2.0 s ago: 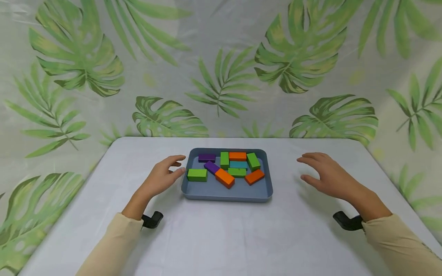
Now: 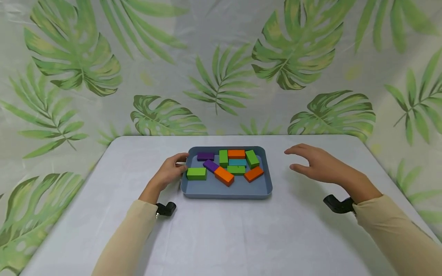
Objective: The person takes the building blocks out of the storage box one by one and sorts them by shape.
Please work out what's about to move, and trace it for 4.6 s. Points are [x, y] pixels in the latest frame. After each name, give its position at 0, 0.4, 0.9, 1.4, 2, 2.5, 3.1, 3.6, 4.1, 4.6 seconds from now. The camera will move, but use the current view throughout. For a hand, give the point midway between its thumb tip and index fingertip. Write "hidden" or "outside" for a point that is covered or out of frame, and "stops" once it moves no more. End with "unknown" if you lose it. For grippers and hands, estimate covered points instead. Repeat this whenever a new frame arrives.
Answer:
right hand: [289, 161] [277, 156] [266, 152] [261, 154] [249, 157] [225, 163] [210, 164] [204, 171] [200, 172] [200, 172]

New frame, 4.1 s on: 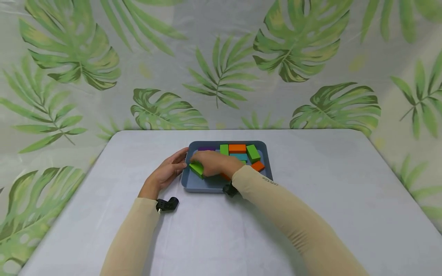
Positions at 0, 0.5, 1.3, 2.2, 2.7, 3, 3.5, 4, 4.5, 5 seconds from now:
green rectangular block: [197, 169] [197, 170] [207, 160] [240, 149] [273, 140] [288, 137] [292, 139] [287, 142] [278, 145] [275, 145]
right hand: [199, 167] [200, 167] [208, 159] [240, 149] [273, 139] [289, 136] [293, 138] [288, 141] [280, 144] [277, 143]

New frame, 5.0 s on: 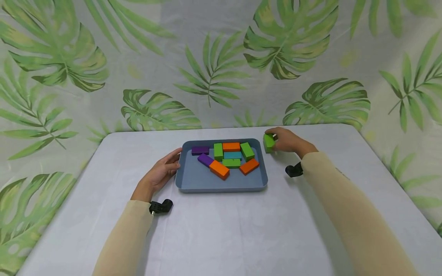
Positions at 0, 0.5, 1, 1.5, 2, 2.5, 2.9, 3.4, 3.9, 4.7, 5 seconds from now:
right hand: [271, 141] [271, 142] [270, 143] [269, 142] [253, 131] [224, 144] [218, 159] [220, 167] [219, 168] [217, 170] [221, 168]

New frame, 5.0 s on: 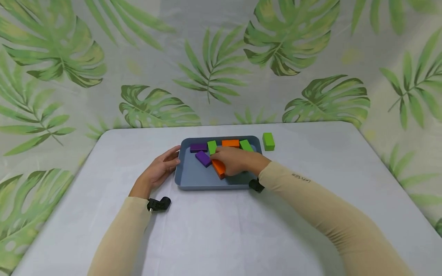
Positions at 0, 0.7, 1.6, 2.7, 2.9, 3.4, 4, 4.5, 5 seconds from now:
orange rectangular block: [218, 169] [221, 150] [265, 143] [290, 141] [289, 141] [284, 141] [280, 141] stops
right hand: [221, 165] [220, 151] [265, 143] [292, 142] [289, 142] [285, 140] [281, 140] stops

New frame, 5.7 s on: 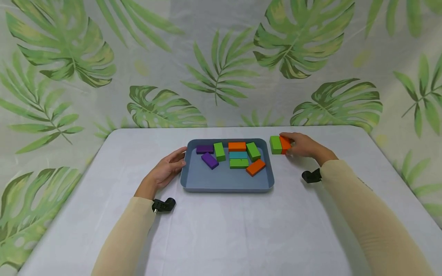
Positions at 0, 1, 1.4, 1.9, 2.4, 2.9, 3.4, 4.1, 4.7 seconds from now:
right hand: [285, 143] [281, 133] [269, 135] [257, 138] [231, 143] [223, 147] [219, 151] [219, 156] [225, 150]

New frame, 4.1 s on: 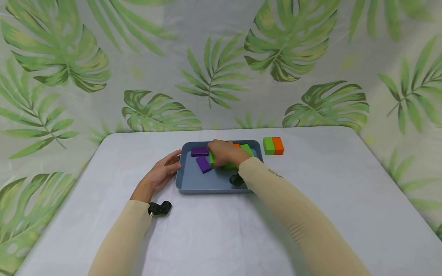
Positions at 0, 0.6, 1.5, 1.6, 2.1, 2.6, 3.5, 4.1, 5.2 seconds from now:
green rectangular block: [212, 158] [220, 152] [287, 122] [291, 122] [296, 125] [304, 132] [297, 140] [290, 143] [286, 144]
right hand: [214, 157] [219, 152] [286, 123] [289, 123] [296, 125] [303, 133] [297, 139] [292, 142] [286, 144]

